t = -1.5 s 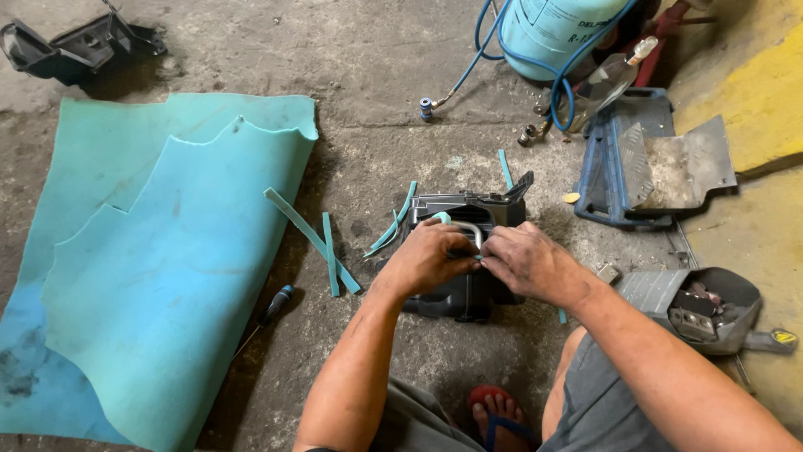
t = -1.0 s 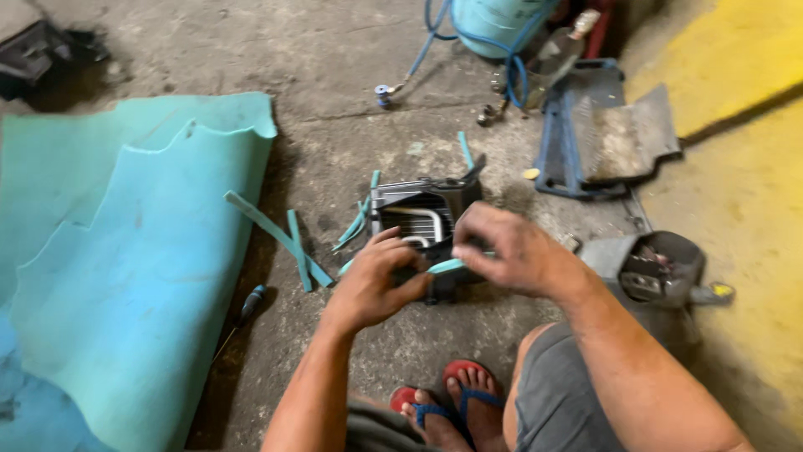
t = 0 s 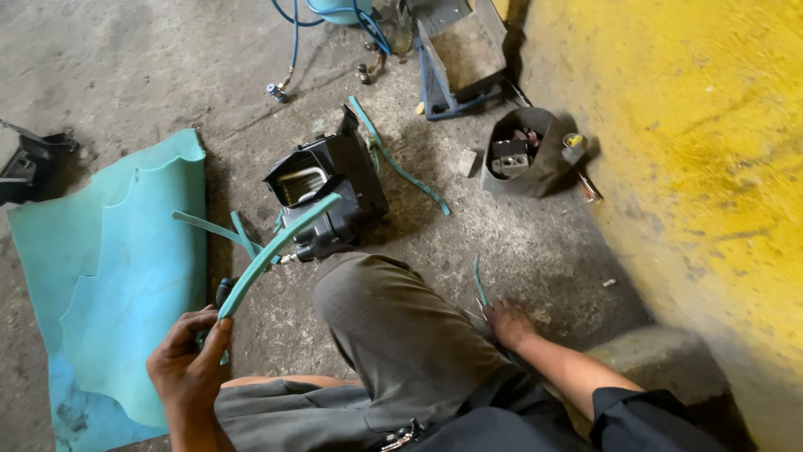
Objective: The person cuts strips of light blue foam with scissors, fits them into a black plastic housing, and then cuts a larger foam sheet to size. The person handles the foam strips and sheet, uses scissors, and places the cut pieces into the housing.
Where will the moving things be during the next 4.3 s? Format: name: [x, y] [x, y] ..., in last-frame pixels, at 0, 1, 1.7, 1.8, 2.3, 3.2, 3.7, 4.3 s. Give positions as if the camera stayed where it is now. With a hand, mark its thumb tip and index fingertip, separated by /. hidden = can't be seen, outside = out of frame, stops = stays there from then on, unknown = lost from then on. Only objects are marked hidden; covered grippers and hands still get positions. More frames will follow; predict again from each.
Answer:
light blue foam strip: [261, 260] [189, 245] [146, 266] [155, 265] [183, 277] [125, 291] [152, 317] [189, 305]
blue-handled scissors: [487, 314] [336, 217] [258, 240] [244, 250] [248, 277] [250, 327] [233, 341] [243, 336]
left hand: [226, 320]/[218, 315] [177, 295]/[182, 291] [146, 282]/[155, 277] [154, 285]/[163, 277] [187, 276]/[191, 275] [125, 306]/[133, 303] [151, 327]/[160, 323] [184, 314]/[192, 319]
right hand: [491, 318]/[489, 310] [338, 213]/[340, 206] [251, 250]/[235, 216] [254, 278]/[227, 240] [259, 302]/[236, 278] [268, 352]/[256, 331] [241, 375]/[231, 347] [250, 363]/[236, 338]

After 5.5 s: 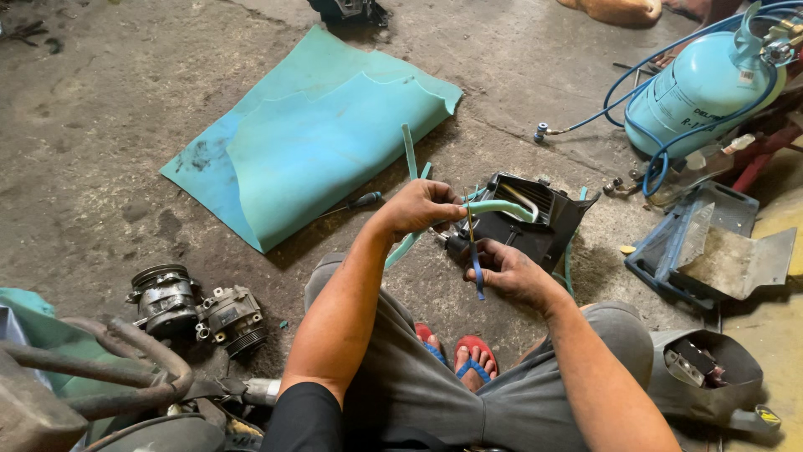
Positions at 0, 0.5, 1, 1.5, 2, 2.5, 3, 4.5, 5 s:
light blue foam strip: [474, 207] [474, 210] [476, 209] [476, 213] [475, 212] [476, 212] [475, 211] [392, 214] [330, 248]
left hand: [464, 213]/[462, 213] [466, 213]/[461, 216] [466, 213]/[462, 217] [467, 216]/[459, 222] [464, 214]/[456, 219] [463, 215]/[457, 221] [465, 217]/[480, 193] [399, 199]/[395, 200] [378, 214]/[370, 205]
right hand: [467, 277]/[461, 254] [466, 277]/[461, 256] [468, 275]/[463, 256] [467, 277]/[459, 255] [471, 275]/[462, 260] [471, 275]/[463, 262] [475, 275]/[465, 263] [583, 397]/[589, 398] [610, 318]/[622, 316]

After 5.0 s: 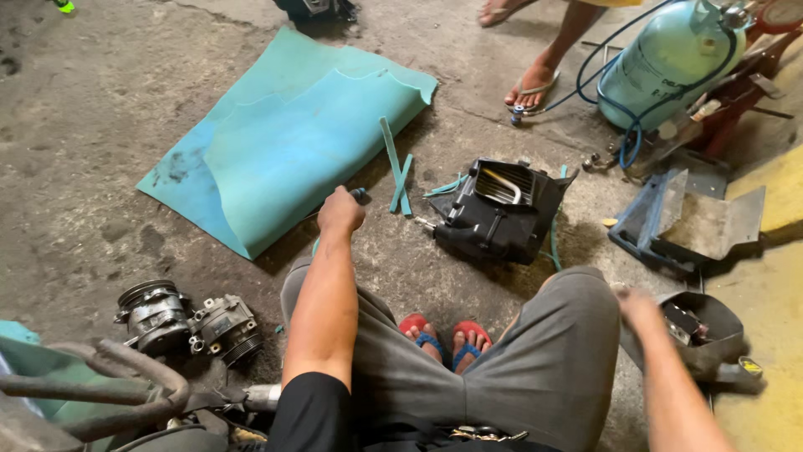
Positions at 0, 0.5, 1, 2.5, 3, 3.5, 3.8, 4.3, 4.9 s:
light blue foam strip: [316, 246] [463, 205] [488, 156] [556, 167] [589, 206] [548, 271] [568, 280] [588, 284] [587, 234]
black plastic housing: [498, 213] [498, 213] [498, 213] [505, 213] [514, 179] [503, 193] [503, 193] [498, 199] [492, 202]
left hand: [361, 208]/[352, 200] [440, 154]/[441, 151] [434, 155]/[434, 152] [433, 216]/[424, 212] [463, 167]/[459, 147] [452, 181]/[462, 159] [451, 159]/[462, 148] [450, 185]/[459, 153] [450, 188]/[463, 161]
right hand: [596, 290]/[608, 287] [456, 200]/[457, 160] [525, 166]/[526, 158] [548, 175]/[545, 183] [594, 197]/[583, 209] [561, 261]/[549, 270] [567, 267]/[562, 281] [581, 261]/[594, 265] [465, 205]/[466, 148]

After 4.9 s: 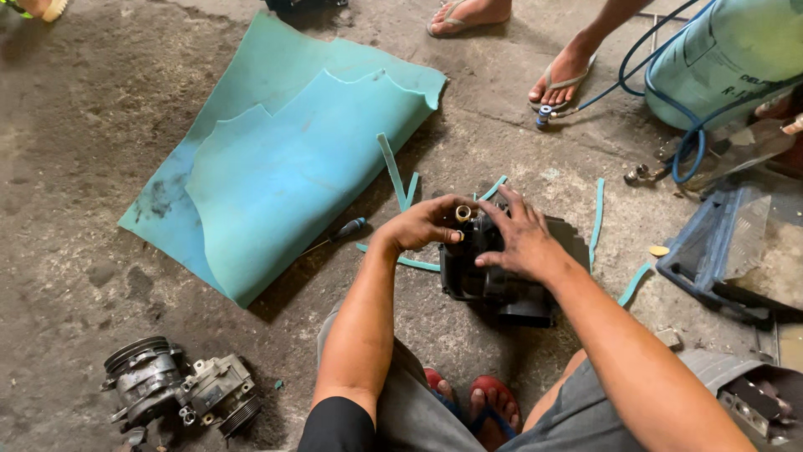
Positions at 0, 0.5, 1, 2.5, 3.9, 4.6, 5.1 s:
left hand: [460, 240]/[476, 205] [467, 243]/[475, 210] [472, 246]/[474, 214] [449, 238]/[446, 215] [451, 231]/[441, 226] [453, 231]/[440, 225] [371, 186]/[367, 194]
right hand: [479, 261]/[478, 192] [482, 248]/[490, 206] [481, 247]/[492, 204] [488, 239]/[481, 200] [493, 253]/[465, 239] stops

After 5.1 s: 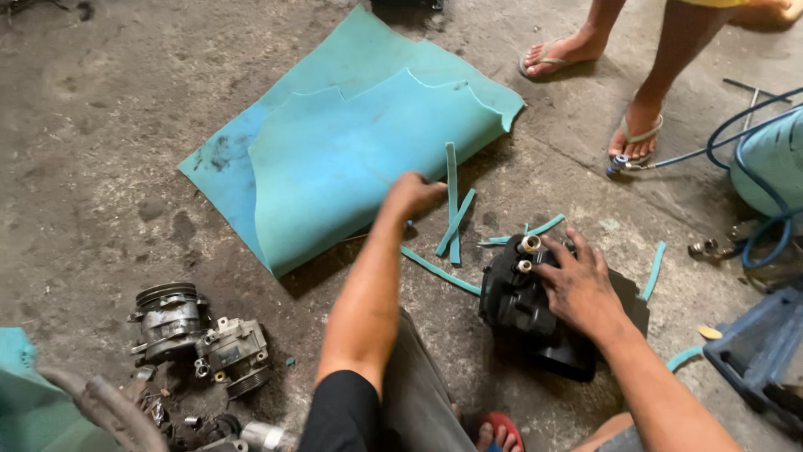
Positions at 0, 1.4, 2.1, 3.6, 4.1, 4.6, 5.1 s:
blue-handled scissors: hidden hidden outside hidden outside [767, 403] [732, 371]
black plastic housing: [558, 308] [594, 336] stops
large light blue foam sheet: [351, 141] [432, 184] [409, 201] [384, 180] [380, 178] [383, 167] [447, 205]
left hand: [439, 191]/[431, 198] [470, 323]/[483, 260] [434, 213]/[424, 221] [334, 225]/[330, 218] [340, 223]/[335, 201] [337, 203]/[339, 207] [593, 364]/[598, 338]
right hand: [549, 289]/[532, 266] [528, 246]/[565, 219] outside unknown

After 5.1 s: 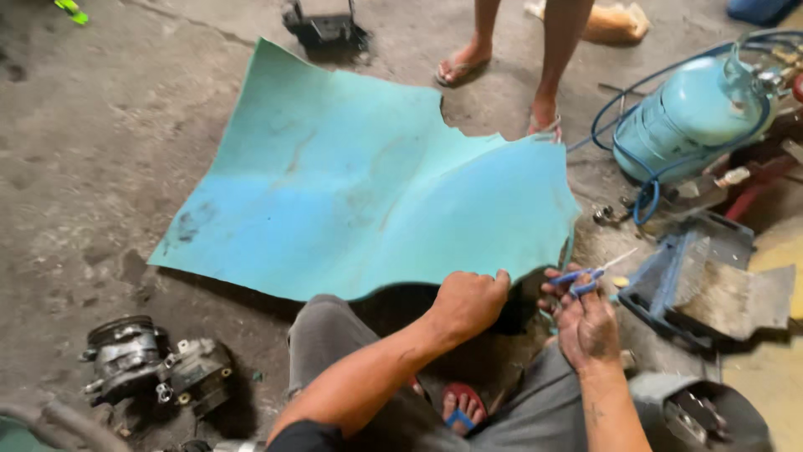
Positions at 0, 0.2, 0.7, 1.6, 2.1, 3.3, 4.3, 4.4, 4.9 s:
blue-handled scissors: [590, 274] [581, 279] [538, 327] [524, 311] [520, 309] stops
large light blue foam sheet: [370, 188] [372, 191] [356, 205] [364, 205] [371, 203] stops
left hand: [498, 291]/[500, 272] [503, 290]/[505, 274] [506, 297]/[498, 287] [508, 298]/[506, 286] [508, 300]/[503, 290] [506, 297]/[505, 286] stops
right hand: [588, 280]/[574, 269] [584, 280]/[571, 268] [529, 341]/[523, 339] [517, 324]/[512, 326] [511, 322]/[506, 326] [504, 324]/[506, 318] [511, 325]/[505, 325] stops

